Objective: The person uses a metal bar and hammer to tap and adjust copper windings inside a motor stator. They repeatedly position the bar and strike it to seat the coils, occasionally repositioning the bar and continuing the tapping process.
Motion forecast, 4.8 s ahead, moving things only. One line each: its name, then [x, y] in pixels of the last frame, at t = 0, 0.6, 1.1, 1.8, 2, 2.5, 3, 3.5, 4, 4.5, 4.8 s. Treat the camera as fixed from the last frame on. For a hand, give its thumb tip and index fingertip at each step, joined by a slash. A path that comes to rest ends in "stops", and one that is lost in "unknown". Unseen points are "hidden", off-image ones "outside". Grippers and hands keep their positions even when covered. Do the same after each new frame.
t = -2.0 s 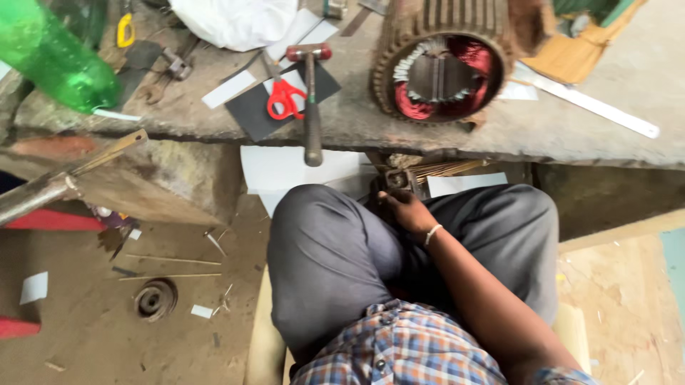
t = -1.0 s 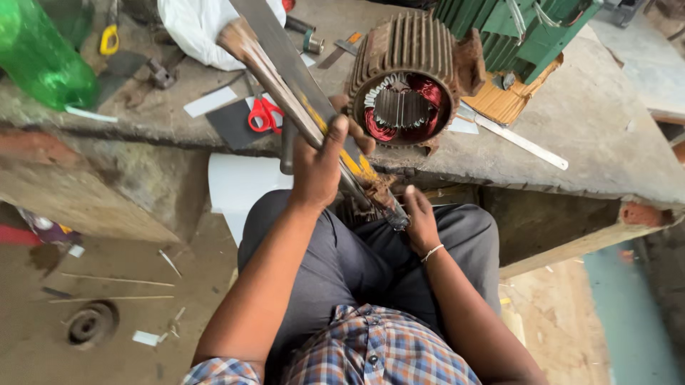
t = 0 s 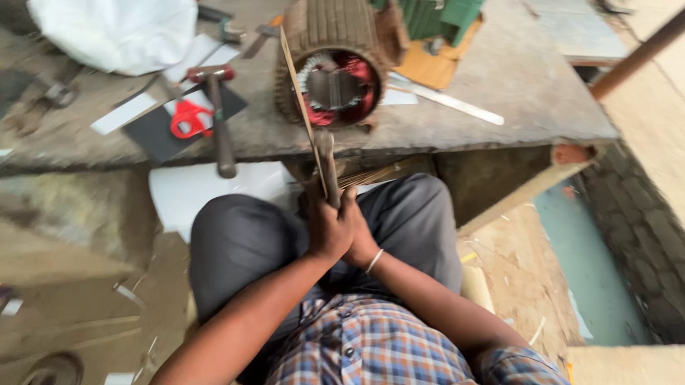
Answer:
yellow and black saw blade: [308, 130] [322, 138] [304, 134] [238, 166] [265, 218] [347, 219] [358, 220] [364, 217] [361, 218] [358, 219] [354, 225]
steel rod with flared ends: [330, 176] [337, 198] [373, 182] [404, 176] [404, 174] [415, 173] [403, 169] [402, 171] [402, 171] [399, 176] [399, 177]
left hand: [354, 190]/[330, 169] [373, 201]/[348, 180] [340, 182]/[325, 173] [237, 226]/[228, 190] [250, 280]/[247, 248] [341, 234]/[338, 216] [309, 107]/[311, 102] [305, 106]/[300, 107] [305, 104]/[304, 105] [313, 98]/[308, 97] [311, 96]/[308, 86]
right hand: [322, 222]/[324, 199] [330, 216]/[334, 186] [345, 198]/[342, 193] [375, 181]/[380, 185] [380, 182]/[381, 183] [380, 183]/[391, 157] [371, 183]/[379, 168] [372, 184]/[380, 169] [373, 184]/[380, 171] stops

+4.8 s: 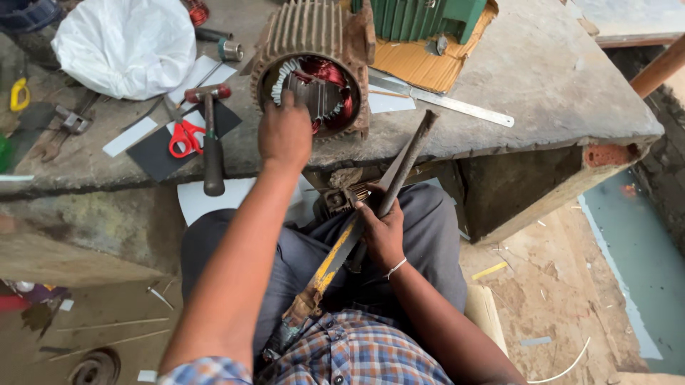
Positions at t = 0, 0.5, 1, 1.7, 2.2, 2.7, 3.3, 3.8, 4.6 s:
yellow and black saw blade: [345, 244] [341, 248] [341, 243] [280, 217] [277, 230] [291, 224] [292, 220] [292, 220] [288, 193]
steel rod with flared ends: [392, 192] [388, 196] [391, 193] [461, 181] [380, 170] [357, 186] [361, 184] [357, 187] [345, 190]
left hand: [296, 114]/[294, 104] [297, 110]/[244, 82] [322, 153]/[266, 122] [251, 277]/[250, 270] [270, 287]/[278, 290] [292, 273]/[300, 286] [296, 273]/[303, 286] [290, 269]/[304, 279] [283, 224]/[295, 236]
right hand: [360, 205]/[369, 190] [356, 205]/[366, 191] [366, 203]/[370, 188] [417, 203]/[416, 186] [377, 187]/[377, 196] [356, 201]/[354, 209] [359, 200]/[357, 210] [353, 208]/[363, 174] [343, 217]/[351, 183]

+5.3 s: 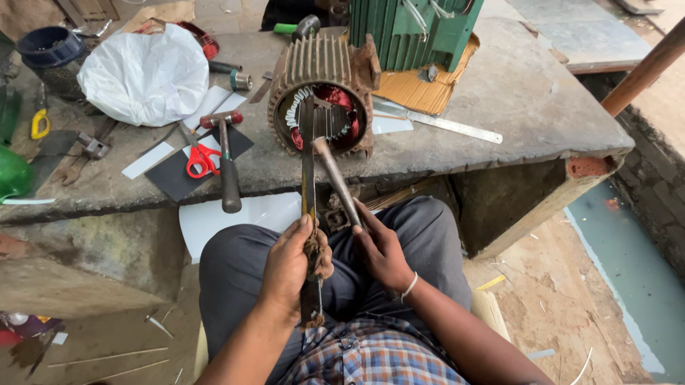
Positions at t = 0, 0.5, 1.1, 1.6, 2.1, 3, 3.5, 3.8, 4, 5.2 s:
yellow and black saw blade: [308, 195] [297, 231] [311, 192] [304, 238] [318, 224] [308, 220] [304, 220] [296, 217] [292, 215] [285, 235]
steel rod with flared ends: [348, 203] [372, 198] [378, 201] [361, 222] [373, 210] [370, 211] [353, 207] [355, 203] [338, 201] [368, 212]
left hand: [305, 219]/[316, 227] [289, 276]/[303, 294] [307, 213]/[319, 225] [299, 268]/[309, 284] [322, 262]/[327, 266] [311, 260]/[320, 265] [304, 256]/[317, 257] [289, 257]/[305, 255] [284, 256]/[301, 253] [274, 283]/[287, 292]
right hand: [355, 230]/[358, 199] [373, 224]/[378, 192] [371, 223]/[380, 193] [361, 230]/[363, 207] [374, 227]/[370, 206] [371, 227]/[365, 207] [355, 222]/[351, 202] [352, 217]/[350, 196] [347, 219]/[345, 198] [368, 221]/[363, 234]

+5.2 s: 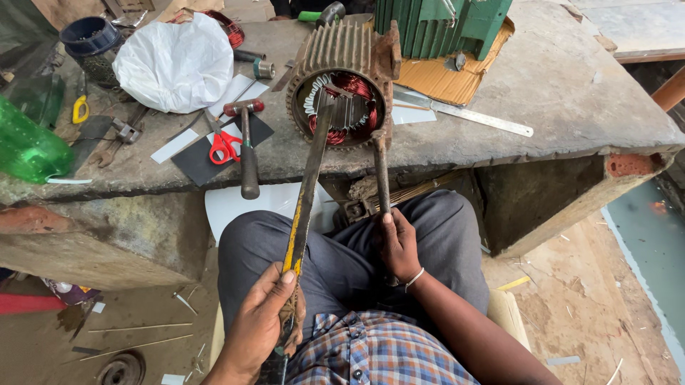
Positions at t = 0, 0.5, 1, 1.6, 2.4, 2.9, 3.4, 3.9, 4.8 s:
yellow and black saw blade: [300, 227] [305, 206] [305, 194] [309, 193] [314, 192] [311, 192] [316, 193] [321, 196] [351, 176]
steel rod with flared ends: [385, 205] [357, 204] [350, 203] [356, 202] [391, 201] [364, 200] [373, 203] [375, 204] [380, 199]
left hand: [288, 273]/[301, 282] [295, 241]/[308, 249] [297, 223]/[308, 229] [301, 218]/[311, 227] [310, 217]/[319, 223] [302, 208]/[315, 211] [315, 220]/[323, 228] [327, 218]/[332, 220] [362, 197]/[367, 203]
right hand: [385, 215]/[380, 228] [365, 213]/[360, 220] [358, 213]/[353, 223] [359, 214]/[351, 220] [392, 212]/[381, 217] [365, 209]/[359, 215] [375, 217]/[365, 226] [377, 212]/[368, 223] [379, 217]/[370, 219]

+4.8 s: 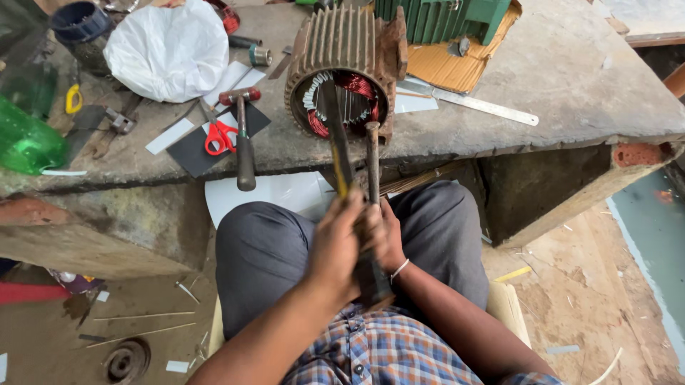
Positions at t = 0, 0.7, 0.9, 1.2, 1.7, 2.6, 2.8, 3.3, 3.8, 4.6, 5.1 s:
yellow and black saw blade: [344, 173] [313, 214] [314, 209] [310, 220] [304, 217] [318, 190] [317, 193] [309, 198] [327, 193] [311, 199] [318, 206]
steel rod with flared ends: [375, 195] [374, 201] [374, 198] [373, 199] [383, 203] [381, 193] [371, 196] [352, 199] [388, 206] stops
left hand: [355, 194]/[360, 200] [309, 256]/[314, 263] [313, 256]/[318, 263] [311, 263]/[319, 269] [298, 259]/[312, 264] [316, 215]/[325, 222] [317, 212]/[327, 221] [306, 222]/[315, 229] [329, 216]/[340, 222] [304, 229]/[315, 231] [311, 226]/[326, 229]
right hand: [374, 213]/[366, 215] [374, 209]/[367, 219] [374, 207]/[366, 219] [375, 207]/[366, 216] [381, 209]/[370, 208] [373, 202]/[362, 199] [368, 204]/[358, 200] [358, 213]/[353, 218] [387, 209]/[378, 215] stops

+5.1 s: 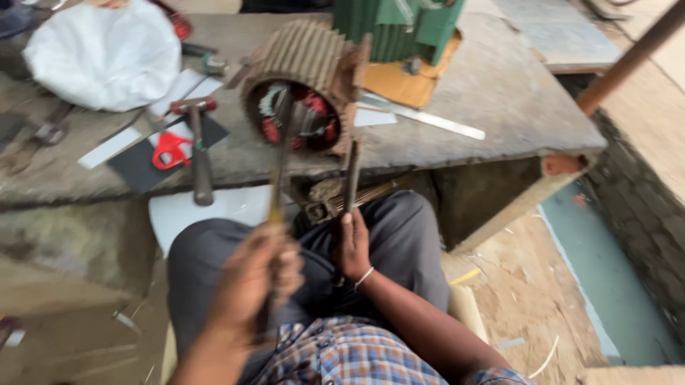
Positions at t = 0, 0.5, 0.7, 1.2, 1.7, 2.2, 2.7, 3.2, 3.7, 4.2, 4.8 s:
yellow and black saw blade: [276, 209] [239, 226] [214, 226] [250, 230] [247, 234] [224, 256] [246, 281] [255, 244] [307, 203] [302, 201] [302, 198]
steel rod with flared ends: [348, 211] [344, 204] [340, 207] [339, 208] [341, 207] [388, 120] [379, 99] [382, 133] [403, 159] [382, 155] [363, 156]
left hand: [269, 230]/[284, 232] [214, 281]/[230, 281] [191, 283]/[209, 283] [232, 279]/[246, 290] [251, 279]/[253, 282] [203, 359]/[212, 331] [222, 378]/[223, 335] [258, 296]/[267, 295] [320, 228]/[333, 240] [303, 220]/[324, 241] [306, 215]/[326, 240]
right hand: [346, 214]/[337, 218] [343, 212]/[334, 218] [339, 212]/[332, 219] [339, 214]/[331, 221] [336, 215]/[332, 220] [346, 125]/[371, 118] [348, 111]/[361, 107] [369, 142]/[364, 149] [400, 164]/[398, 180] [378, 163]/[379, 127] [371, 165]/[361, 136]

